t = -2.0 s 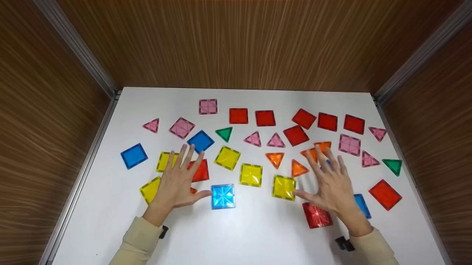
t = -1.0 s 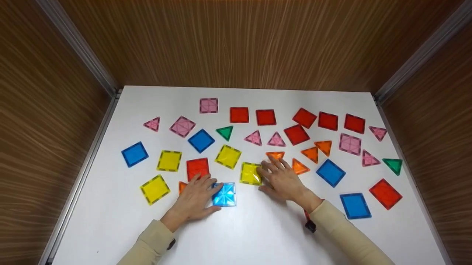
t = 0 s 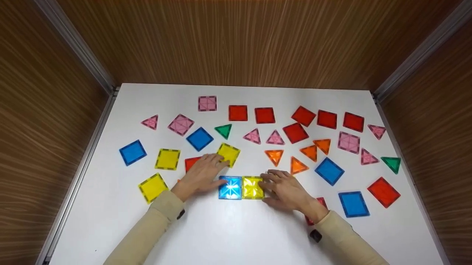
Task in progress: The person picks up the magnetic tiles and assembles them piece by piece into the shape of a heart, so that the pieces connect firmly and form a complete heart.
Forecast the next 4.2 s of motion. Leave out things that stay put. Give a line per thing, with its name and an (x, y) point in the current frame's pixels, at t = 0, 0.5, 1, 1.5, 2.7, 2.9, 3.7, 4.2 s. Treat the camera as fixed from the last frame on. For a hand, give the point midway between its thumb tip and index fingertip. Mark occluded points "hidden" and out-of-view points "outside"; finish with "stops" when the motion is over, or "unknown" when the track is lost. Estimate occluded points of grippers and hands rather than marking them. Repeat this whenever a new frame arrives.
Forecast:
yellow square tile: (227, 155) (229, 155) (233, 164) stops
yellow square tile: hidden hidden hidden (283, 185) (264, 165) (256, 163) (254, 167) (254, 167)
left hand: (233, 170) (237, 157) (242, 164) (236, 172) (235, 179) unknown
right hand: (264, 190) (264, 190) (264, 190) (269, 187) (267, 168) (260, 165) (277, 155) (301, 135)

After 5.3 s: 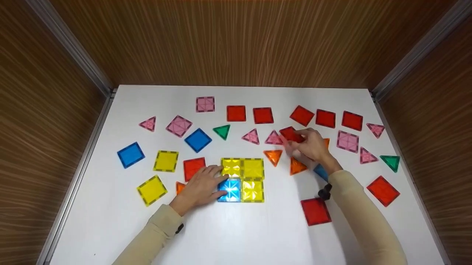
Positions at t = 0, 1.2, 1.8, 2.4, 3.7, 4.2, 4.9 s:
red square tile: (292, 135) (250, 157) (252, 156) stops
red square tile: (195, 169) (195, 169) (195, 169) (195, 169) (195, 168) (195, 168) (197, 157)
right hand: (295, 136) (257, 153) (262, 152) (263, 149) stops

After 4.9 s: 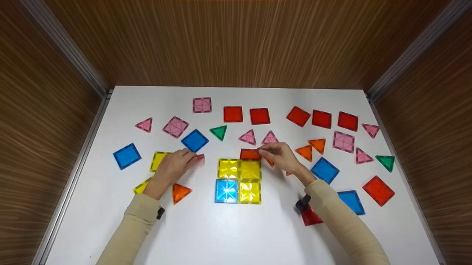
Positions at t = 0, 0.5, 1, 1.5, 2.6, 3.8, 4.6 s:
red square tile: (194, 158) (222, 154) (229, 155) stops
red square tile: (312, 212) (312, 212) (312, 212) (312, 212) (313, 212) (275, 174) (263, 165)
left hand: (202, 157) (228, 150) (236, 151) stops
right hand: (263, 150) (263, 149) (264, 149) (294, 167) (307, 215) (280, 162) (268, 157)

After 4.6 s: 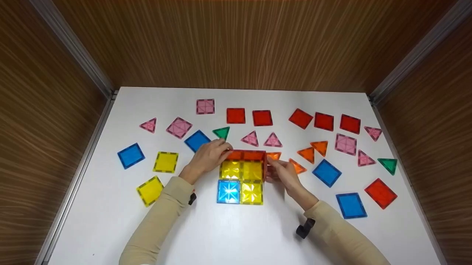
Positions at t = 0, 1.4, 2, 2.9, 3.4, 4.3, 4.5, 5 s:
blue square tile: (229, 192) (231, 197) (246, 198) (254, 192) stops
yellow square tile: (252, 193) (253, 191) (255, 178) (254, 170) stops
yellow square tile: (231, 170) (226, 175) (227, 187) (232, 190) stops
yellow square tile: (252, 171) (247, 169) (235, 168) stops
red square tile: (254, 156) (245, 154) (226, 157) (222, 164) stops
red square tile: (232, 155) (225, 159) (216, 179) (219, 187) stops
red square tile: (265, 166) (258, 162) (241, 153) (235, 153) stops
red square tile: (262, 118) (262, 118) (262, 118) (262, 118) (262, 117) (265, 132) (259, 144) (254, 155)
left hand: (236, 151) (241, 152) (229, 160) (231, 151) stops
right hand: (270, 158) (265, 166) (253, 152) (263, 124) (263, 120) (268, 130) (263, 140) (259, 151)

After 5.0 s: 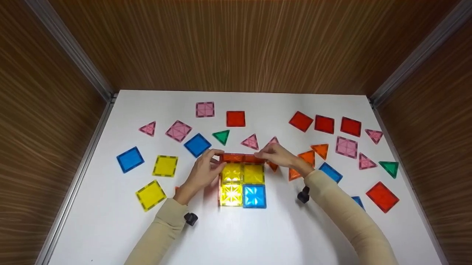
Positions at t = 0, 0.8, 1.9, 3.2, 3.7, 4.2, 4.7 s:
blue square tile: (254, 196) (254, 196) (254, 196) (254, 196) (250, 203) (248, 204) (247, 206)
yellow square tile: (254, 174) (254, 174) (254, 174) (254, 174) (259, 182) (259, 185) (260, 187)
yellow square tile: (232, 173) (232, 173) (232, 173) (232, 173) (239, 172) stops
red square tile: (221, 169) (221, 169) (221, 169) (221, 169) (229, 163) (232, 161) (234, 161)
red square tile: (219, 192) (219, 192) (219, 192) (219, 192) (218, 185) (218, 182) (219, 180)
red square tile: (233, 158) (232, 158) (232, 158) (232, 158) (243, 157) (247, 158) (250, 159)
red square tile: (254, 158) (255, 159) (254, 159) (252, 159) (263, 168) (266, 171) (269, 173)
yellow square tile: (164, 166) (164, 166) (166, 165) (192, 176) (198, 186) (211, 199) (219, 197)
left hand: (229, 157) (204, 154) (178, 160) (199, 169) (204, 177) (214, 191) (218, 189)
right hand: (259, 154) (264, 155) (264, 154) (241, 154) (254, 156) (258, 158) (260, 159)

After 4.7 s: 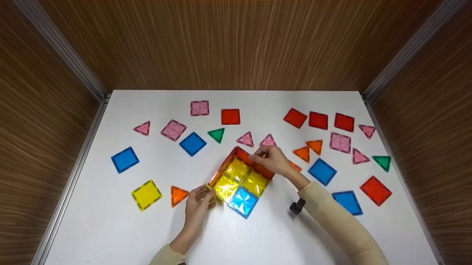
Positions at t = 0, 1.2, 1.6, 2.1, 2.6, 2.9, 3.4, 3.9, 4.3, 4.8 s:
blue square tile: (243, 202) (220, 193) (218, 189) stops
yellow square tile: (255, 183) (243, 192) stops
yellow square tile: (225, 188) (220, 171) (219, 167) stops
red square tile: (229, 158) (241, 154) stops
red square tile: (215, 178) (218, 156) (220, 153) stops
red square tile: (246, 156) (254, 164) stops
red square tile: (264, 170) (256, 188) stops
yellow square tile: (215, 194) (207, 167) (208, 163) stops
yellow square tile: (146, 195) (146, 195) (146, 195) (146, 195) (148, 193) (155, 187) (187, 181) (204, 187) stops
left hand: (214, 187) (210, 158) (210, 153) (170, 178) (160, 189) (165, 182) (193, 171) (210, 176) (210, 178) (211, 185)
right hand: (255, 156) (256, 165) (256, 165) (256, 165) (257, 164) (257, 165) (256, 162) (257, 162) (258, 157) (252, 146)

